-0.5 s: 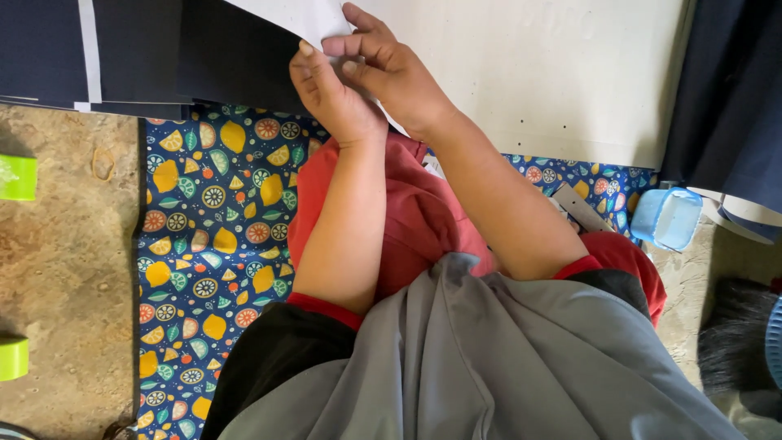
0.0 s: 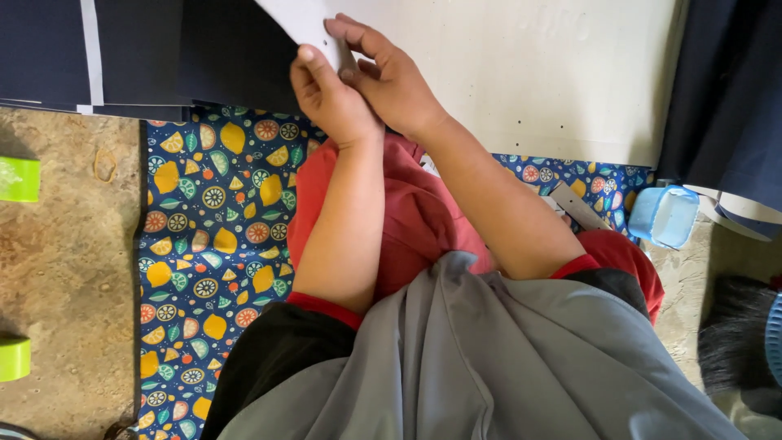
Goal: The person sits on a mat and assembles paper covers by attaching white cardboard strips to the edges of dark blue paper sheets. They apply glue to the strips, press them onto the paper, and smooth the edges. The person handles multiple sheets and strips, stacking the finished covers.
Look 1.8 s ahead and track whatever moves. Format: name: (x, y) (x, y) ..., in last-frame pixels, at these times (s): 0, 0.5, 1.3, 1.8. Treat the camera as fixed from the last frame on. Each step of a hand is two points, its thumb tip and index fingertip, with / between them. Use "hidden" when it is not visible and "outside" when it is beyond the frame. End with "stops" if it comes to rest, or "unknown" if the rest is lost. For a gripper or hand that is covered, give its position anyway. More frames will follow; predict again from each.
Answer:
large white cardboard sheet with punched holes: (489, 67) (454, 69) (428, 41) (428, 41)
left hand: (307, 61)/(325, 52) (261, 69)/(278, 51) (479, 80)/(485, 58) (563, 196)/(587, 189)
right hand: (353, 77)/(332, 28) (458, 106)/(458, 74) (638, 214)/(639, 207) (664, 214)/(671, 209)

